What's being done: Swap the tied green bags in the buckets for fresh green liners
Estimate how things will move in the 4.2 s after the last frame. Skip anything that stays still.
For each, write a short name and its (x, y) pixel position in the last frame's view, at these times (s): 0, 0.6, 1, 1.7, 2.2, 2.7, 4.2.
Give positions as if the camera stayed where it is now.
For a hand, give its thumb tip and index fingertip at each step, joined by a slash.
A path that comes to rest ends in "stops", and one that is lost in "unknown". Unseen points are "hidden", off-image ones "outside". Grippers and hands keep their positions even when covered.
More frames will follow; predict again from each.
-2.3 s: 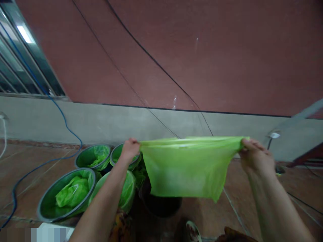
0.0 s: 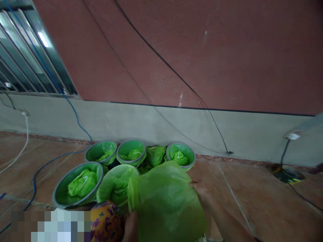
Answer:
green plastic liner bag: (167, 200) (178, 192) (179, 201) (186, 223) outside outside outside
left hand: (141, 211)/(143, 215) (130, 190)/(132, 174) (130, 185)/(136, 173) (115, 170)/(111, 167) (169, 217)/(173, 215) (175, 240)/(175, 231) outside/(183, 235)
right hand: (188, 185)/(188, 186) (233, 183)/(230, 166) (233, 217)/(222, 207) (276, 207)/(269, 202) outside outside (252, 208)/(251, 210)

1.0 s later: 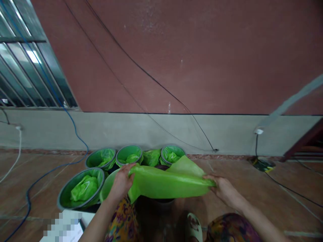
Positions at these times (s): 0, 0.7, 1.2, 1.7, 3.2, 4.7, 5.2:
green plastic liner bag: (171, 182) (173, 186) (200, 219) (208, 228) (206, 220) (199, 221) (203, 217)
left hand: (133, 173)/(137, 165) (123, 159)/(119, 159) (163, 192)/(167, 194) (169, 213)/(170, 209) (176, 210)/(176, 209) (166, 203)/(164, 198) (167, 208)/(167, 197)
right hand: (208, 187)/(201, 183) (224, 169)/(223, 168) (246, 201)/(249, 210) (255, 209)/(240, 221) (223, 183)/(224, 185) (242, 236)/(235, 230) (251, 224)/(243, 219)

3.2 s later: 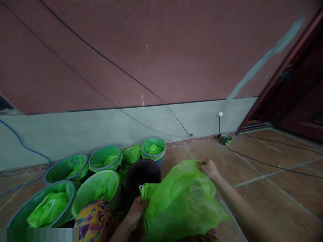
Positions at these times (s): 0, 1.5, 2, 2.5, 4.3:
green plastic liner bag: (182, 200) (176, 204) (179, 199) (175, 183) (142, 181)
left hand: (154, 201)/(156, 199) (145, 197)/(144, 193) (145, 203)/(146, 191) unknown
right hand: (195, 164)/(195, 165) (208, 204)/(204, 200) (214, 193)/(209, 190) (215, 175)/(214, 180) (146, 185)/(144, 178)

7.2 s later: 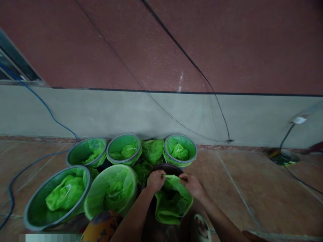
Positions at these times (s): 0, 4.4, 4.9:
green plastic liner bag: (172, 198) (166, 191) (168, 192)
left hand: (164, 178)/(166, 177) (142, 212)/(143, 206) (145, 198)/(144, 192)

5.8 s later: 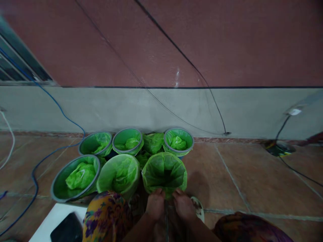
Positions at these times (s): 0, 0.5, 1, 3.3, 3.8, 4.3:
green plastic liner bag: (165, 174) (165, 176) (164, 175) (168, 184) stops
dark maroon bucket: (165, 177) (165, 177) (165, 177) (168, 183) stops
left hand: (162, 200)/(165, 200) (163, 206)/(164, 206) (160, 199)/(163, 200) (154, 156)/(155, 161) (163, 157)/(163, 161) (161, 162)/(159, 151)
right hand: (177, 198)/(173, 200) (177, 203)/(174, 205) (174, 200)/(169, 200) (185, 170)/(184, 170) (174, 159)/(172, 160) (181, 163)/(179, 165)

